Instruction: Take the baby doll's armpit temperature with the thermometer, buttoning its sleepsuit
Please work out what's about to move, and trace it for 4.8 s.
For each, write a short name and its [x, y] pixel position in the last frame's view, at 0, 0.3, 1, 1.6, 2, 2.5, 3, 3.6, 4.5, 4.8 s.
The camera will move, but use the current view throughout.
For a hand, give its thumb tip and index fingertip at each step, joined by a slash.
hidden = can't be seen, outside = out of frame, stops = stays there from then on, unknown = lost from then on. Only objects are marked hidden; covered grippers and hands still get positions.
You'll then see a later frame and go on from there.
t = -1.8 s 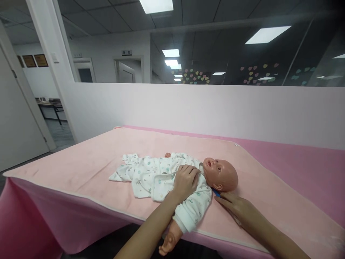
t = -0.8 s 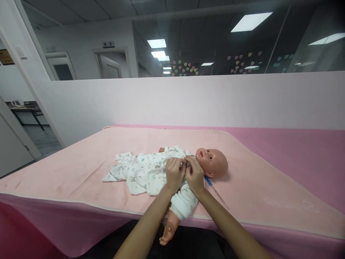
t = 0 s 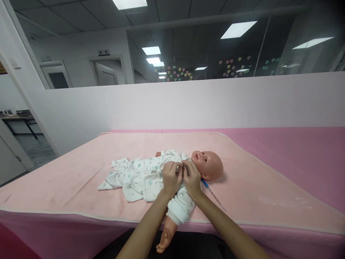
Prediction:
left hand: [181, 167]/[182, 167] [181, 167]/[182, 168] [181, 168]/[183, 168] [180, 167]/[182, 169] [181, 169]/[182, 169] [174, 169]/[177, 169] stops
right hand: [186, 167]/[181, 163] [186, 166]/[183, 162] [186, 167]/[181, 164] [184, 169]/[180, 163] [186, 167]/[182, 164] [189, 168]/[183, 165] [183, 170]/[178, 169] [182, 171]/[179, 170] [182, 170]/[177, 169] [183, 169]/[180, 168]

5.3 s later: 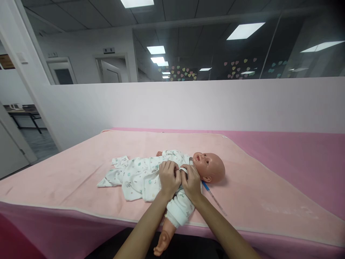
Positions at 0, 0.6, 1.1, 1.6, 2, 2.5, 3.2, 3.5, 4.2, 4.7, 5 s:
white patterned baby sleepsuit: [152, 178] [153, 179] [152, 179] [152, 179] [152, 180] [144, 179] [163, 181] [163, 180] [166, 181] [165, 181] [168, 180]
left hand: [176, 170]/[178, 172] [176, 169]/[179, 170] [177, 171]/[179, 169] [175, 169]/[177, 169] [175, 170]/[178, 171] [167, 170]/[168, 169] [158, 169]/[161, 169] [158, 169]/[158, 169] [160, 171]/[161, 169] [159, 170]/[162, 168] [162, 171]/[163, 168]

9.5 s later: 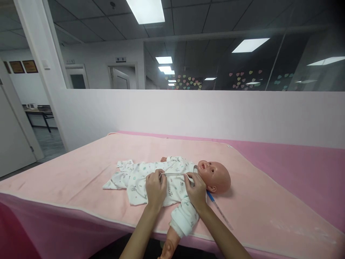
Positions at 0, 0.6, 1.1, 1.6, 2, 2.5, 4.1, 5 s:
left hand: [163, 175]/[165, 175] [167, 176]/[167, 175] [167, 176]/[167, 175] [167, 176]/[167, 175] [165, 175]/[167, 175] [163, 175]/[165, 173] [192, 179]/[192, 174] unknown

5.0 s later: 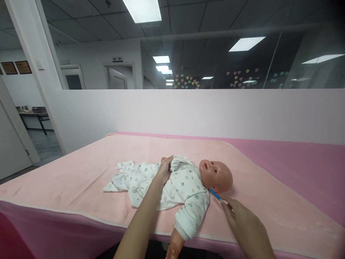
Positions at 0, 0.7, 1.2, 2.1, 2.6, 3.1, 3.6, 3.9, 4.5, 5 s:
right hand: [225, 203]/[221, 201] [184, 158]/[183, 156] [178, 163]/[178, 160] [213, 154]/[211, 160] [216, 161]/[208, 163] stops

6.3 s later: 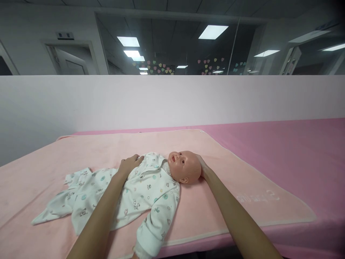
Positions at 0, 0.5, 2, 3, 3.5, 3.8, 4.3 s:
left hand: [143, 157]/[142, 161] [143, 157]/[142, 161] [143, 157]/[142, 161] [158, 161]/[158, 156] [159, 164]/[157, 165] unknown
right hand: [186, 155]/[180, 156] [186, 155]/[180, 157] [186, 155]/[180, 156] [185, 155]/[180, 159] [187, 155]/[183, 158] [172, 151]/[171, 157] [151, 161]/[150, 162]

